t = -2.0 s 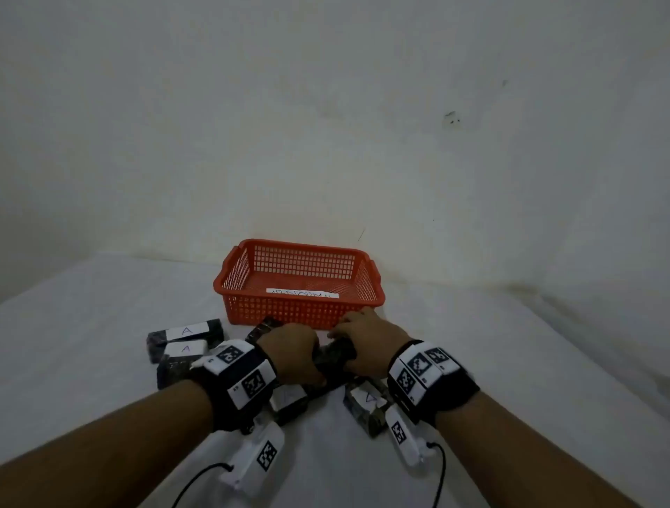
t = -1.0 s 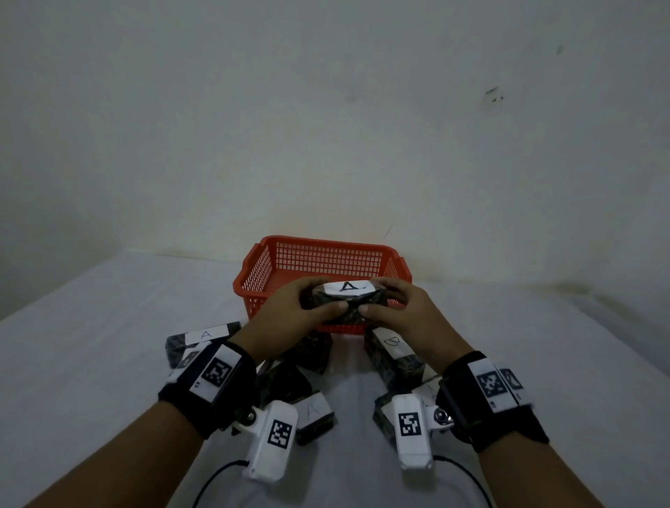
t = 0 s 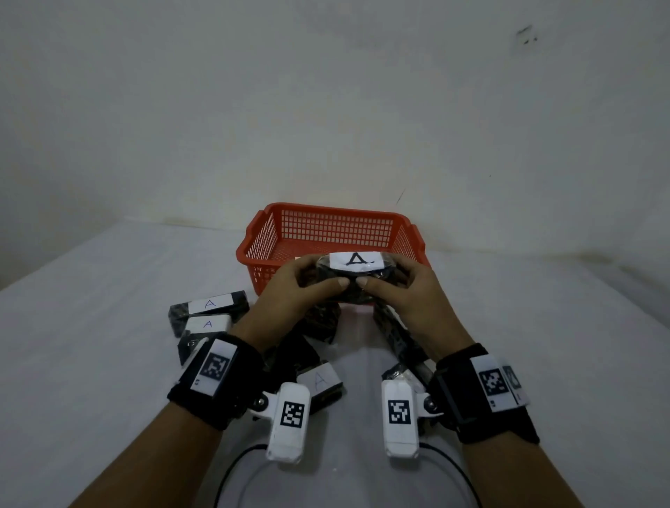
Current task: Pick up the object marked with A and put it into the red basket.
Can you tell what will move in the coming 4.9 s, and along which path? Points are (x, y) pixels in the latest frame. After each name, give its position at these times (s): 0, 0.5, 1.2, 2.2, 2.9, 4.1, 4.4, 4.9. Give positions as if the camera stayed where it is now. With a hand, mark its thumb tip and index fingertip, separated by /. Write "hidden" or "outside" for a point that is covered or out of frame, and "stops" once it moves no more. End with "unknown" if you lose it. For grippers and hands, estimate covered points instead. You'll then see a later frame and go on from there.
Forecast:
dark wrapped block with bold black A label: (356, 274) (350, 274) (351, 292) (352, 295) (353, 300) (350, 294) stops
left hand: (343, 279)/(347, 263) (340, 298)/(332, 250) (335, 288)/(338, 264) (342, 294)/(346, 277) (339, 297)/(344, 279) (342, 300)/(342, 267) (347, 309)/(350, 271) (347, 329)/(337, 257)
right hand: (363, 280)/(368, 254) (376, 269)/(361, 263) (362, 291)/(365, 272) (366, 288)/(369, 271) (361, 290)/(361, 280) (354, 302)/(360, 267) (364, 294)/(362, 271) (366, 277)/(354, 267)

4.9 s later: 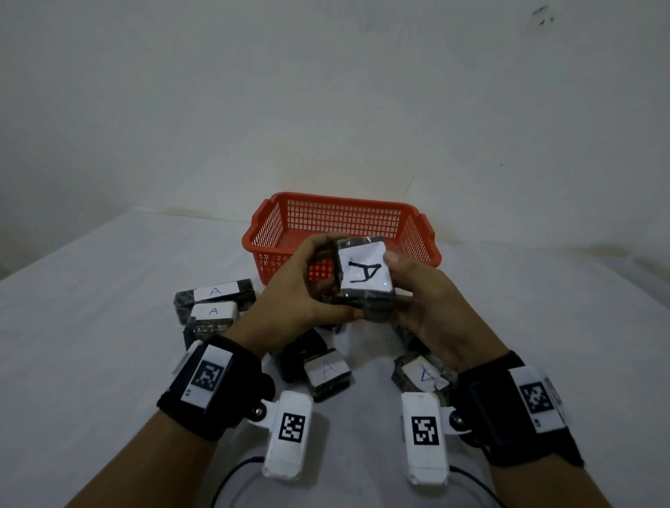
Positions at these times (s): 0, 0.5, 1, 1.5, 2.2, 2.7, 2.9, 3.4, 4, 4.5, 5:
dark wrapped block with bold black A label: (364, 274) (359, 277) (357, 278) (344, 252) (310, 205) (307, 206) (303, 210) (304, 223) stops
left hand: (359, 313)/(348, 239) (355, 289)/(349, 245) (353, 267)/(362, 265) (318, 234)/(347, 236) (266, 188)/(264, 198) (282, 203)/(280, 213) (278, 210)/(280, 219) (274, 215)/(280, 221) (272, 214)/(278, 217) (273, 171)/(266, 186) (259, 184)/(255, 181)
right hand: (379, 259)/(365, 250) (376, 259)/(369, 248) (373, 274)/(365, 257) (366, 283)/(371, 242) (325, 201)/(329, 210) (318, 199)/(324, 208) (316, 202)/(322, 212) (312, 218)/(320, 225) (307, 219)/(323, 227) (328, 175)/(339, 188) (287, 181)/(305, 158)

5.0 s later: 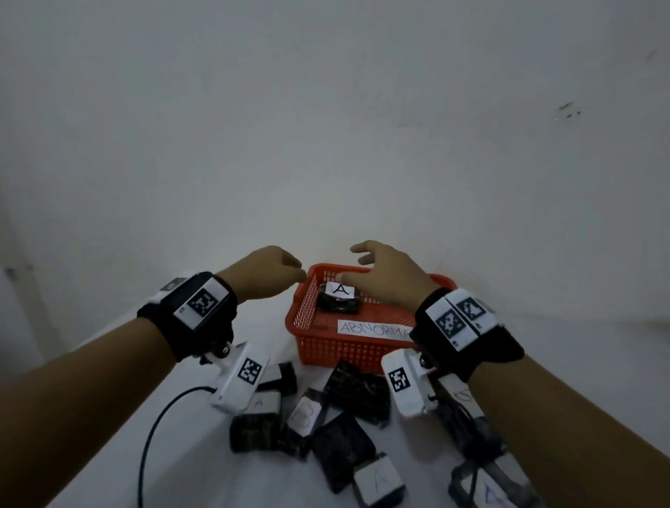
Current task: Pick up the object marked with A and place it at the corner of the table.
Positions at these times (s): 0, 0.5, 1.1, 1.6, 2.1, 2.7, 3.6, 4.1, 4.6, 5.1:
small camouflage block with blue A label: (256, 421) (256, 421) (264, 411) (315, 345) (406, 346) (415, 369) (414, 359) (411, 364) (415, 361) (417, 366)
left hand: (306, 272)/(301, 265) (275, 381)/(276, 342) (252, 438)/(267, 392) (309, 367)/(314, 337) (410, 354)/(410, 332) (412, 376)/(414, 356) (424, 382)/(411, 339) (409, 370)/(402, 337) (410, 395)/(406, 341) (411, 377)/(407, 350)
right hand: (335, 273)/(350, 246) (268, 408)/(279, 345) (268, 440)/(270, 406) (318, 362)/(315, 343) (413, 339)/(400, 338) (434, 368)/(412, 358) (430, 369)/(420, 346) (422, 378)/(412, 356) (432, 359)/(411, 367) (435, 366)/(419, 358)

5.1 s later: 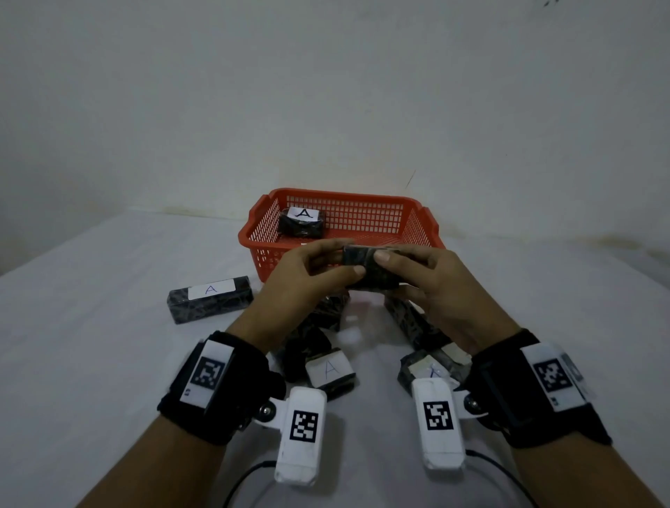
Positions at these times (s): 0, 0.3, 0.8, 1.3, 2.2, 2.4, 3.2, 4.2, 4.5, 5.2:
left hand: (359, 267)/(357, 245) (357, 265)/(359, 245) (362, 269)/(358, 239) (348, 264)/(360, 253) (360, 264)/(367, 246) (360, 267)/(368, 248) (365, 268)/(357, 231) (365, 272)/(372, 258) (357, 263)/(366, 259) (373, 250)/(381, 249)
right hand: (383, 254)/(370, 253) (377, 274)/(369, 251) (380, 268)/(367, 262) (376, 268)/(364, 263) (377, 270)/(366, 251) (385, 257)/(364, 250) (388, 263)/(378, 244) (385, 258)/(371, 262) (378, 276)/(367, 257) (394, 256)/(384, 256)

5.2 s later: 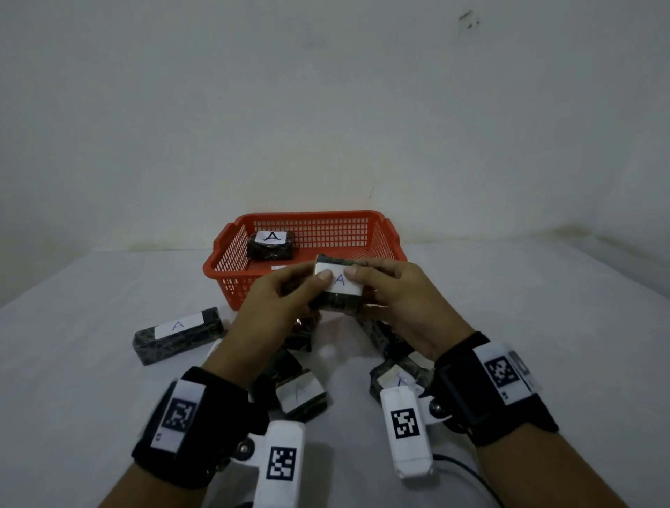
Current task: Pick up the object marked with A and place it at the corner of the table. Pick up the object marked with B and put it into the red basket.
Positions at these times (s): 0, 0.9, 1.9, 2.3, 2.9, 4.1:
small camouflage block with blue A label: (338, 284) (533, 256) (527, 269) stops
dark wrapped block with B label: (275, 375) (275, 375) (275, 375) (275, 375) (275, 375) (266, 332)
left hand: (325, 270)/(336, 267) (524, 242)/(519, 247) (530, 254)/(512, 264) (511, 244)/(497, 251) (412, 231)/(407, 234) (263, 366)/(276, 323)
right hand: (350, 272)/(342, 272) (543, 240)/(535, 247) (539, 257)/(550, 265) (564, 250)/(569, 256) (418, 238)/(421, 227) (261, 366)/(274, 338)

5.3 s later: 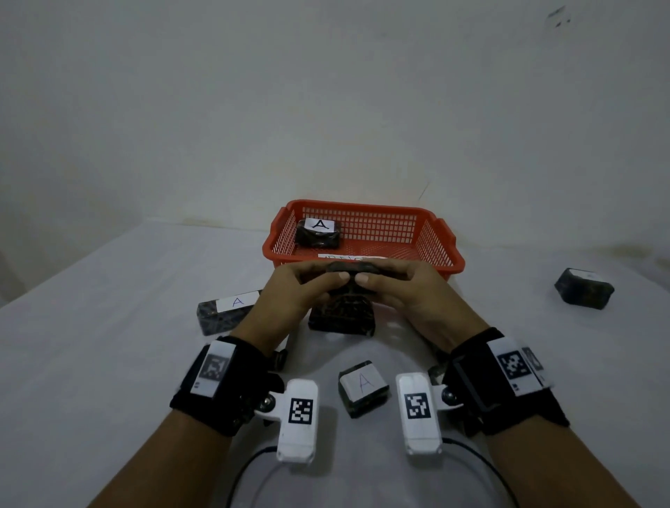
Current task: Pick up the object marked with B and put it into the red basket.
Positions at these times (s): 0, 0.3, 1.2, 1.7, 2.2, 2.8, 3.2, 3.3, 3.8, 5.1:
dark wrapped block with B label: (351, 279) (356, 281) (357, 288) (355, 286) (365, 289) (359, 282) (367, 284) (367, 283) (360, 289) (359, 291)
left hand: (341, 271)/(349, 262) (346, 279)/(357, 267) (339, 277)/(348, 269) (339, 278)/(346, 261) (355, 286)/(361, 270) (349, 299)/(352, 265) (361, 296)/(360, 258) (358, 283)/(366, 266) (347, 290)/(352, 268) (344, 280)/(353, 267)
right hand: (360, 278)/(353, 264) (368, 281)/(362, 266) (368, 290)/(367, 271) (366, 294)/(364, 279) (375, 274)/(369, 269) (366, 294)/(364, 269) (375, 278)/(363, 271) (375, 277)/(364, 269) (376, 289)/(366, 269) (366, 295)/(361, 277)

